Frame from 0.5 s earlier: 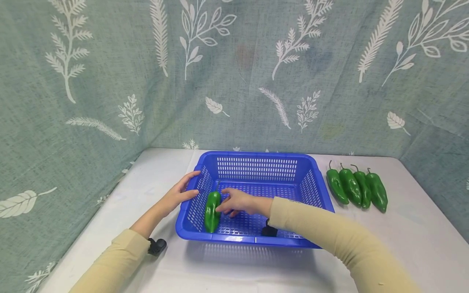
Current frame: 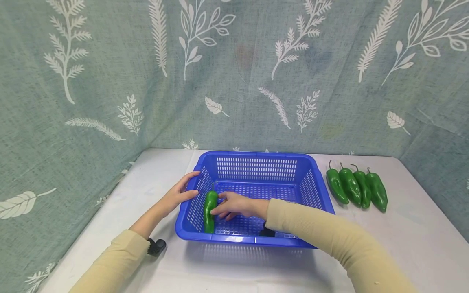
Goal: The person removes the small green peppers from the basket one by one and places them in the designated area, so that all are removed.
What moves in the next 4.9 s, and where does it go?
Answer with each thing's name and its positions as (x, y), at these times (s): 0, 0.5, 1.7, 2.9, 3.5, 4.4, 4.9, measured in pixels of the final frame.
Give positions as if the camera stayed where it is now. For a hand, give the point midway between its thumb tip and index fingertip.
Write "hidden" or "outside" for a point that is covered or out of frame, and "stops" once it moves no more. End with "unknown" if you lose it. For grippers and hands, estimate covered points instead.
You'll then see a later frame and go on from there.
green pepper: (210, 212) (209, 211) (223, 201) (248, 185) (270, 172) (324, 151) (359, 146)
right hand: (206, 204) (199, 200) (206, 190) (226, 177) (250, 162) (308, 137) (347, 130)

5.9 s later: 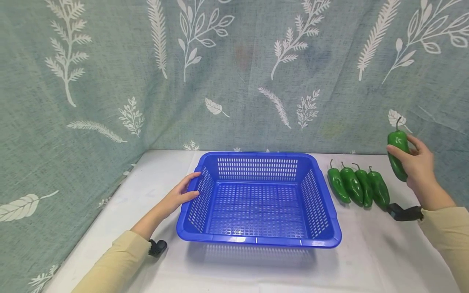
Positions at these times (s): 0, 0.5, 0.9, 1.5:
green pepper: (398, 155) (398, 167) (396, 177) hidden
right hand: (388, 138) (391, 154) (388, 165) unknown

